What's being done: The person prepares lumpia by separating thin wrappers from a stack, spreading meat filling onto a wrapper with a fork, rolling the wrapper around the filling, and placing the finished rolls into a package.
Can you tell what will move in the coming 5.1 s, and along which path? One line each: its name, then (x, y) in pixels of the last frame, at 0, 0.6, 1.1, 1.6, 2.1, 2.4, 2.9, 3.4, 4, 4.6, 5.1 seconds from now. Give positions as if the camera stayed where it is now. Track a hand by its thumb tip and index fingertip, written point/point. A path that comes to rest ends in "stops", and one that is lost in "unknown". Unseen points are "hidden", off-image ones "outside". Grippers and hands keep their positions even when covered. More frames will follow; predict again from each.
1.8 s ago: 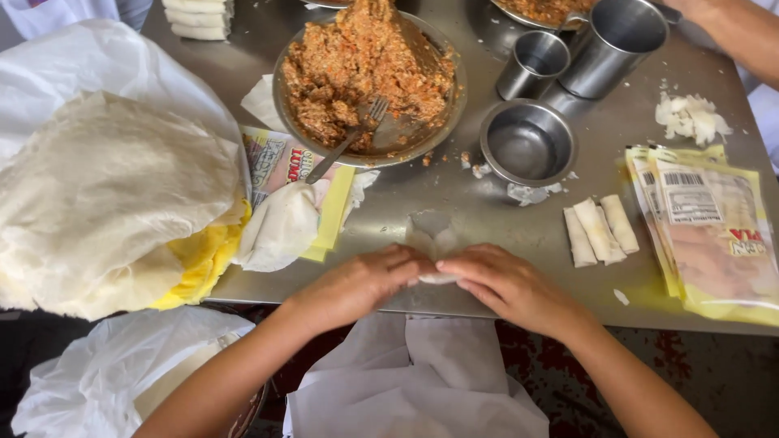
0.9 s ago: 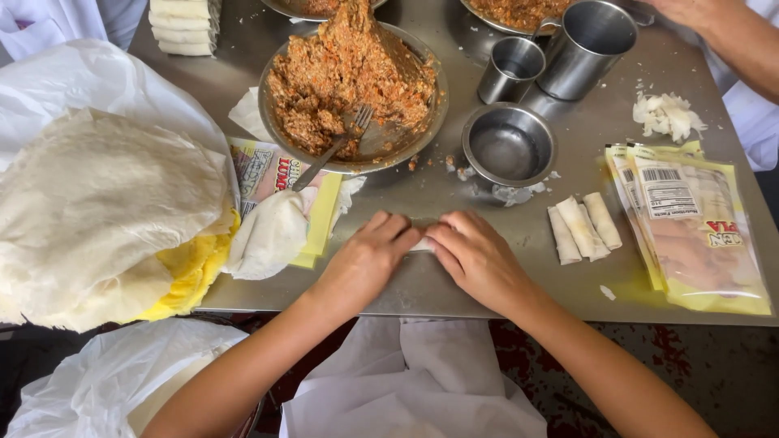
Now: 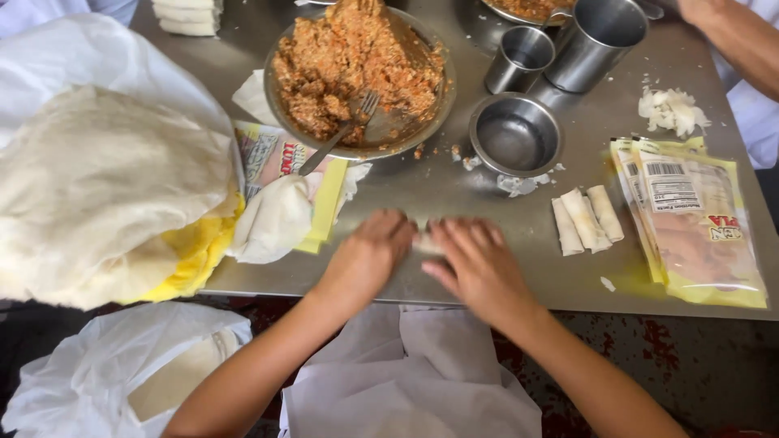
white lumpia roll: (425, 243) (420, 255) (465, 252) (474, 257) (447, 274) (451, 280) (452, 281) (433, 276) (455, 288) (497, 300) outside
white lumpia roll: (581, 218) (581, 218) (546, 228) (487, 241) (458, 259) (461, 263) (461, 266) (441, 261) (464, 272) (513, 285) outside
white lumpia roll: (566, 226) (566, 226) (566, 226) (566, 226) (566, 226) (553, 231) (473, 249) (453, 246) (478, 259) (530, 275) outside
white lumpia roll: (605, 213) (605, 213) (605, 213) (605, 213) (605, 213) (605, 213) (605, 213) (605, 213) (546, 226) (537, 259) outside
yellow-edged chicken lumpia package: (699, 226) (699, 226) (699, 226) (699, 226) (699, 226) (699, 226) (699, 226) (699, 226) (699, 226) (699, 226) (706, 212)
left hand: (408, 252)/(405, 245) (411, 259)/(425, 234) (459, 247)/(469, 227) (476, 251)/(484, 230) (440, 221)/(450, 210) (446, 228)/(451, 203) (451, 228)/(459, 205) (431, 224)/(431, 199) (461, 232)/(462, 206) (514, 239)/(528, 225) (750, 300)/outside
right hand: (425, 272)/(431, 238) (440, 268)/(446, 226) (553, 252)/(560, 219) (471, 279)/(496, 228) (556, 247)/(568, 225) (553, 256)/(554, 224) (499, 288)/(475, 269) (595, 252)/(603, 253) (570, 244)/(577, 210) (517, 304)/(537, 245) outside

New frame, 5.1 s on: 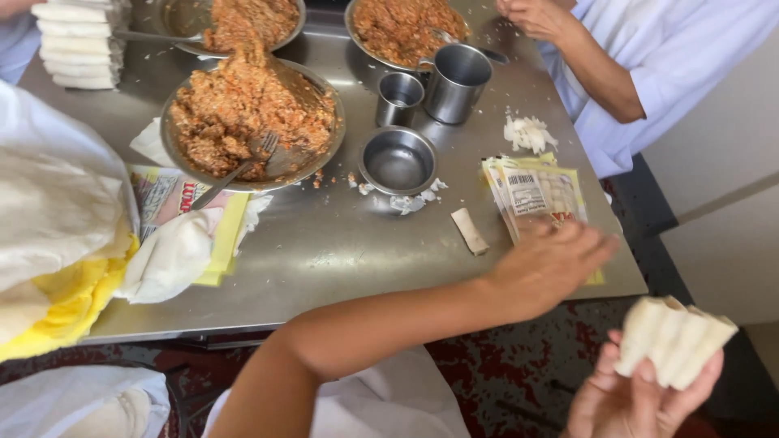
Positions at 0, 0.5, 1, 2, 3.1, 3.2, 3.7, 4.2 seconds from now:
white lumpia roll: (639, 337) (623, 337) (413, 322) hidden hidden hidden hidden hidden
white lumpia roll: (663, 339) (645, 334) (423, 317) hidden hidden hidden hidden hidden
white lumpia roll: (685, 346) (669, 348) (411, 315) hidden hidden hidden hidden hidden
white lumpia roll: (705, 352) (683, 345) (442, 305) hidden hidden hidden hidden hidden
white lumpia roll: (470, 231) (470, 231) (470, 231) (470, 231) (470, 231) (470, 231) (465, 234) (480, 299)
yellow-edged chicken lumpia package: (548, 207) (536, 215) (331, 259) (341, 273) (333, 268) (334, 268) (323, 271) (320, 267)
left hand: (581, 272)/(608, 244) (545, 147)/(564, 145) (379, 277)/(390, 271) (296, 270)/(302, 243) (294, 269)/(303, 242) (293, 270)/(303, 241) stops
right hand: (642, 366)/(713, 346) (639, 362)/(692, 339) (423, 336)/(444, 303) (374, 321)/(382, 277) (370, 327)/(365, 280) (372, 330)/(365, 286) (469, 247)/(482, 236) (478, 314)/(481, 287)

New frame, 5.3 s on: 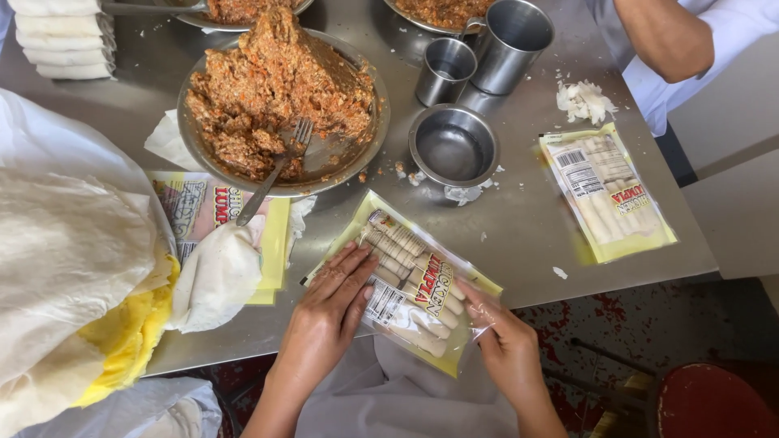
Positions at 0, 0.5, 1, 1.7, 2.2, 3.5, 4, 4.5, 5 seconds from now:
yellow-edged chicken lumpia package: (408, 283) (437, 306) (608, 168) (605, 177) stops
thin white lumpia wrapper: hidden hidden hidden (233, 258) (418, 247) (368, 285) stops
metal fork: (274, 174) (274, 174) (274, 174) (274, 174) (274, 174) (274, 174) (292, 164) (330, 108) (351, 99)
left hand: (370, 290)/(377, 258) (329, 299)/(336, 263) (139, 284)/(116, 249) (187, 289)/(190, 271) (336, 255)/(349, 244) (334, 344)/(350, 330) (338, 355)/(351, 336) stops
right hand: (482, 320)/(462, 285) (521, 333)/(498, 316) (620, 230)/(609, 211) (544, 295)/(518, 261) (444, 264)/(439, 248) (337, 244)/(329, 193) (274, 176)/(269, 169) (323, 103)/(320, 106) (350, 93)/(341, 104)

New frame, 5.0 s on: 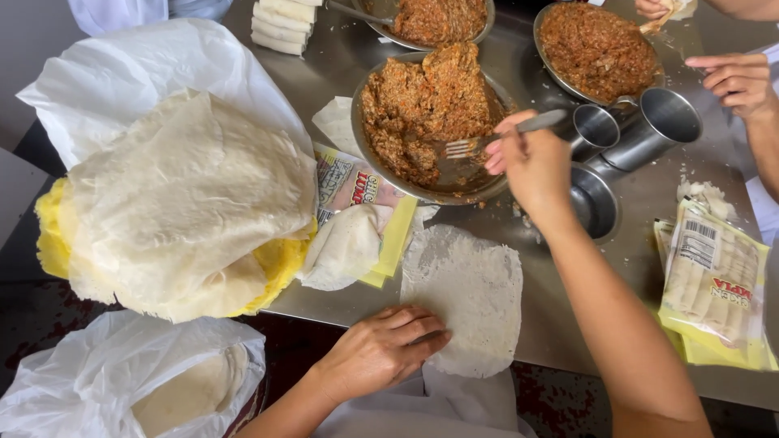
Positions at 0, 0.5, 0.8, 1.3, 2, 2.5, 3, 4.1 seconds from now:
thin white lumpia wrapper: (461, 301) (461, 301) (461, 301) (461, 301) (461, 301) (461, 301) (469, 268) (448, 274)
metal fork: (505, 133) (492, 145) (532, 241) (543, 313) (555, 308) (471, 178) (435, 184) (435, 184)
left hand: (431, 350)/(446, 336) (431, 351)/(448, 338) (434, 345)/(437, 341) (432, 344)/(438, 340) (428, 344)/(433, 344) (429, 355)/(436, 353) (474, 295)/(474, 285) (403, 307)/(418, 293)
right hand: (511, 128)/(497, 134) (512, 140)/(502, 140) (568, 239)/(554, 237) (553, 312)/(537, 306) (564, 314)/(548, 304) (494, 176)/(467, 172) (482, 302)/(478, 289) (487, 314)/(478, 303)

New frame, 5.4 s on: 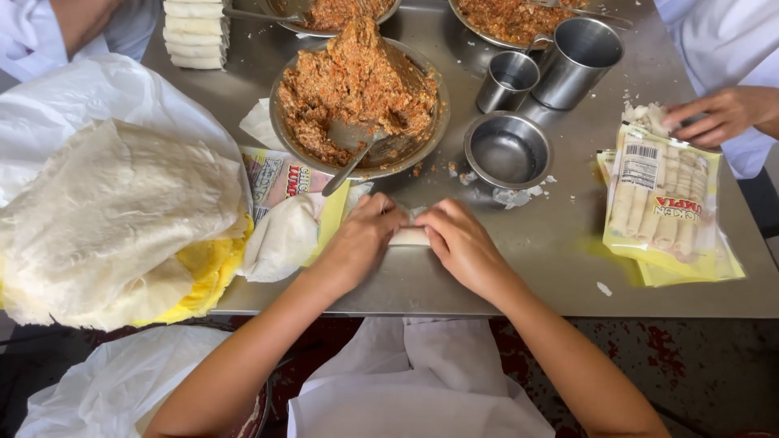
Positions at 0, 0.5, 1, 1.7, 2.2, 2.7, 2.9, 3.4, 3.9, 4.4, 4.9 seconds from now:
yellow-edged chicken lumpia package: (661, 200) (661, 200) (661, 200) (661, 200) (665, 193) (663, 285) (475, 279) (412, 257) (406, 254) (385, 248) (414, 258)
thin white lumpia wrapper: (409, 234) (412, 221) (414, 206) (424, 297) (373, 293) (320, 284) (336, 287) (506, 345) (526, 313) hidden hidden
left hand: (398, 225)/(406, 230) (393, 215)/(396, 224) (395, 204)/(401, 205) (421, 308)/(432, 295) (363, 295)/(384, 270) (309, 286)/(325, 261) (330, 294)/(336, 274) (502, 348)/(505, 330) (510, 283)/(525, 260) (477, 290)/(501, 250) (365, 250)/(375, 232)
right hand: (430, 230)/(418, 226) (434, 221)/(431, 219) (429, 214)/(426, 208) (647, 268)/(622, 247) (716, 223)/(694, 219) (762, 344)/outside (563, 298)/(540, 301) (513, 359)/(512, 324) (520, 323)/(528, 293) (487, 287)/(492, 259) (501, 292)/(486, 261)

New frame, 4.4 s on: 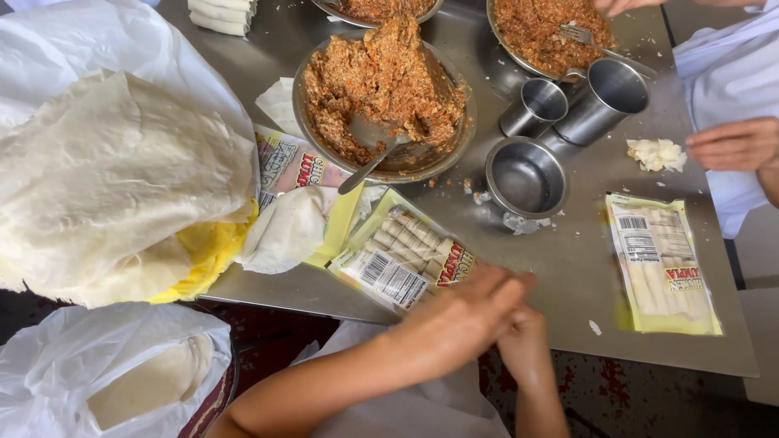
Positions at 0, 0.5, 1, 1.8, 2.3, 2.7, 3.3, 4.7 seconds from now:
yellow-edged chicken lumpia package: (408, 258) (431, 270) (434, 268) (440, 268) (432, 265) (507, 268) outside outside
left hand: (491, 312)/(523, 276) (385, 255)/(397, 238) (414, 259)/(443, 242) (376, 238)/(405, 218) (328, 250)/(353, 235) (302, 248)/(325, 225) (305, 249)/(317, 229) (299, 290)/(317, 268)
right hand: (491, 307)/(499, 279) (508, 315)/(496, 282) (494, 319)/(483, 288) (499, 339)/(484, 305) (492, 315)/(469, 321) (632, 334)/(603, 319) outside outside

